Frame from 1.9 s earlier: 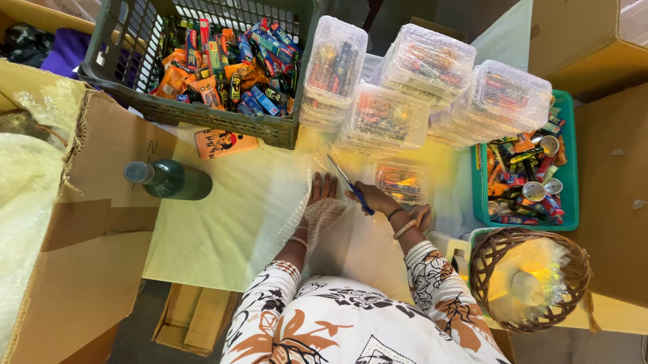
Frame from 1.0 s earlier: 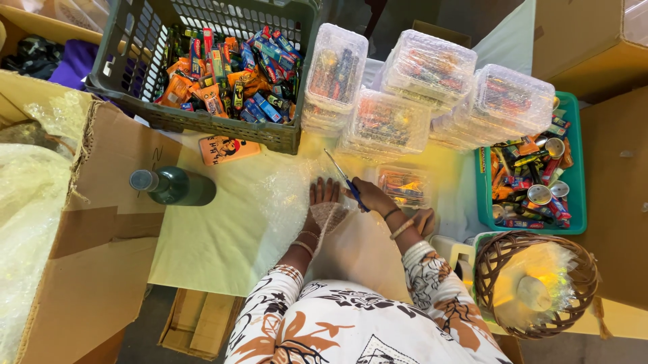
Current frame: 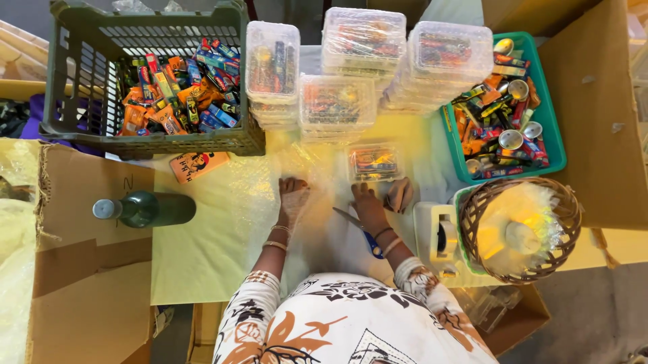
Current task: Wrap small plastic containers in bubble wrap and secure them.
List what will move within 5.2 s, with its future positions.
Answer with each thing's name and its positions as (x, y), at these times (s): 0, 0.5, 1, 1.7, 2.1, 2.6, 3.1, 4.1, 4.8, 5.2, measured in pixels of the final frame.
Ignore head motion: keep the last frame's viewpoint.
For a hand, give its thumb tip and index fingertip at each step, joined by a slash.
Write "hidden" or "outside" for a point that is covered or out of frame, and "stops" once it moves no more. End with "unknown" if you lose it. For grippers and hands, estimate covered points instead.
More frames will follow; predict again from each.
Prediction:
clear bubble wrap sheet: (278, 207) (278, 208) (296, 215) (321, 210) stops
narrow bubble wrap scrap: hidden (378, 231) (405, 257) (325, 204) (319, 222) (281, 238) hidden hidden hidden hidden
left hand: (309, 191)/(306, 183) (315, 204)/(310, 185) (333, 200)/(329, 199) (328, 219)/(314, 190) (318, 222)/(323, 216) (281, 241)/(282, 231) outside (70, 362)/(81, 359) outside/(77, 362) (130, 306)/(133, 296)
right hand: (351, 207)/(356, 187) (408, 241)/(403, 238) (399, 261)/(399, 256) (332, 200)/(329, 194) (319, 215)/(321, 211) (312, 223)/(307, 217) (318, 230)/(313, 226) (331, 227)/(327, 224) (348, 238)/(343, 231) (378, 224)/(379, 211)

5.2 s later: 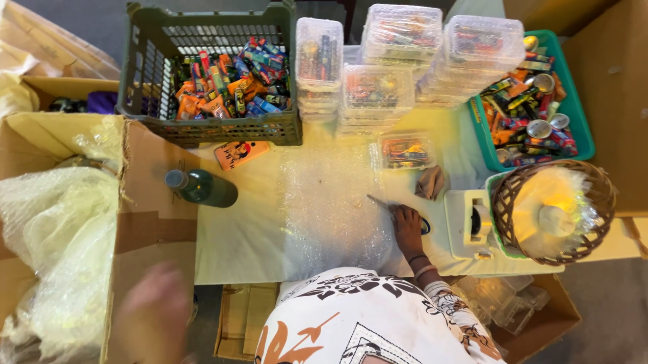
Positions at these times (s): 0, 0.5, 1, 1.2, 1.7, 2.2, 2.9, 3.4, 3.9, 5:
small clear container of colorful packets: (406, 152) (406, 152) (406, 152) (406, 152) (406, 154) (423, 154) (367, 176) (358, 185) stops
left hand: (169, 277)/(171, 269) (336, 238)/(343, 213) (349, 227)/(351, 203) (354, 229)/(356, 200) (354, 231)/(357, 201) (367, 223)/(375, 196) (341, 180)/(351, 177) (333, 185)/(334, 176) (335, 187)/(330, 173) (338, 214)/(338, 180)
right hand: (394, 218)/(394, 205) (418, 227)/(424, 213) (428, 190)/(436, 182) (424, 167)/(440, 157) (411, 169)/(434, 165) (432, 167)/(452, 157) (357, 203)/(354, 188) (387, 201)/(391, 190) (386, 196)/(390, 184) (391, 224)/(391, 209)

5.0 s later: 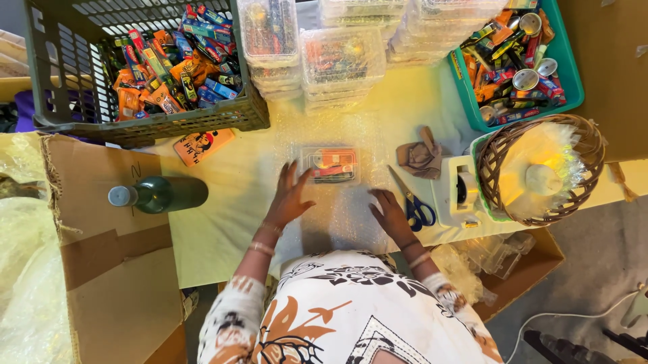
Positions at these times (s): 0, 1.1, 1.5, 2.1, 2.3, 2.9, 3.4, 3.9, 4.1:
clear bubble wrap sheet: (332, 182) (332, 182) (336, 184) (332, 169) (329, 167) (329, 160) (329, 157) (333, 155) (335, 153)
left hand: (314, 203)/(310, 168) (323, 200)/(331, 166) (324, 199)/(330, 165) (297, 221)/(293, 189) (287, 185)/(287, 184) (297, 168)/(293, 170) (290, 166)/(285, 162) (322, 175)/(310, 157) (324, 174)/(315, 158)
right hand: (370, 207)/(370, 191) (370, 222)/(370, 203) (368, 246)/(361, 228) (365, 169)/(366, 165) (359, 156)/(361, 151) (358, 159)/(359, 157) (361, 155)/(359, 152) (348, 167)/(353, 156) (350, 166)/(357, 157)

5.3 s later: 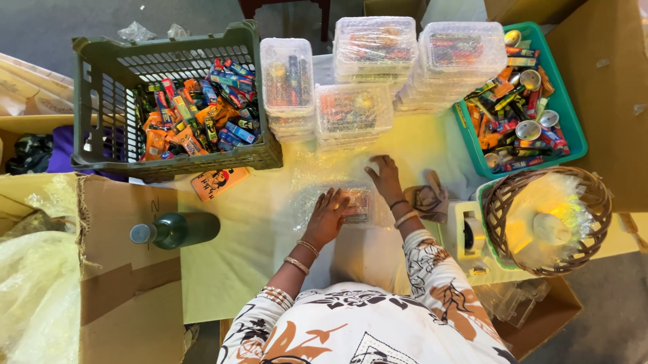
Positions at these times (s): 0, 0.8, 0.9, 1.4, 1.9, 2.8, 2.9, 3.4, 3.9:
clear bubble wrap sheet: (340, 193) (343, 198) (341, 202) stops
left hand: (343, 219)/(347, 199) (344, 217)/(344, 194) (344, 217)/(345, 196) (332, 206)/(334, 192) (317, 198)/(322, 196) (351, 224)/(356, 208) (352, 221)/(355, 206) (354, 221)/(356, 197) (354, 221)/(354, 192)
right hand: (365, 170)/(369, 163) (365, 190)/(361, 186) (367, 203)/(359, 197) (356, 228)/(355, 204) (355, 227)/(355, 204) (367, 204)/(364, 190) (370, 196)/(366, 189) (368, 191)/(366, 187) (369, 188)/(369, 182)

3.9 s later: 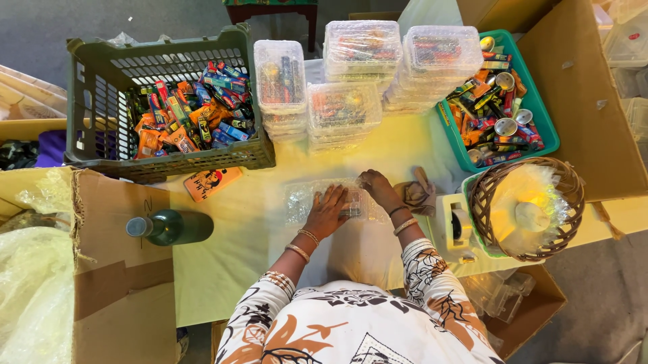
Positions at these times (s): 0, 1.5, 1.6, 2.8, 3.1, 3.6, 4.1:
right hand: (360, 185)/(360, 179) (361, 181)/(360, 175) (364, 184)/(365, 177) (374, 183)/(374, 181) (363, 183)/(364, 179) (359, 184)/(362, 178) (355, 183)/(354, 178)

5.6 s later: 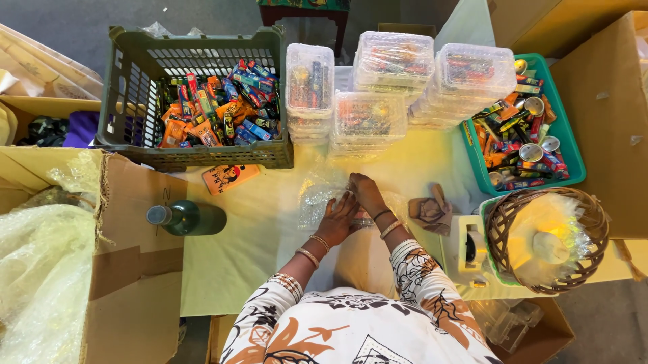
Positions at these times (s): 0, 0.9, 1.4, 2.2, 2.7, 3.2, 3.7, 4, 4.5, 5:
clear bubble wrap sheet: (349, 207) (349, 207) (355, 212) (352, 209) (354, 206) (359, 205) (358, 199) (357, 196) (358, 197) (357, 202)
left hand: (359, 227)/(359, 200) (360, 227)/(360, 204) (357, 226)/(357, 213) (349, 229)/(353, 202) (350, 216)/(354, 198) (348, 193)/(350, 189) (347, 178)/(351, 177) (347, 183)/(349, 172) (344, 181)/(352, 178) (345, 208)/(350, 201)
right hand: (350, 187)/(352, 183) (347, 188)/(344, 185) (358, 216)/(354, 201) (368, 217)/(372, 203) (412, 200)/(418, 200) (362, 220)/(362, 210) (360, 218)/(360, 189) (362, 218)/(361, 188) (361, 225)/(355, 209) (366, 205)/(364, 195)

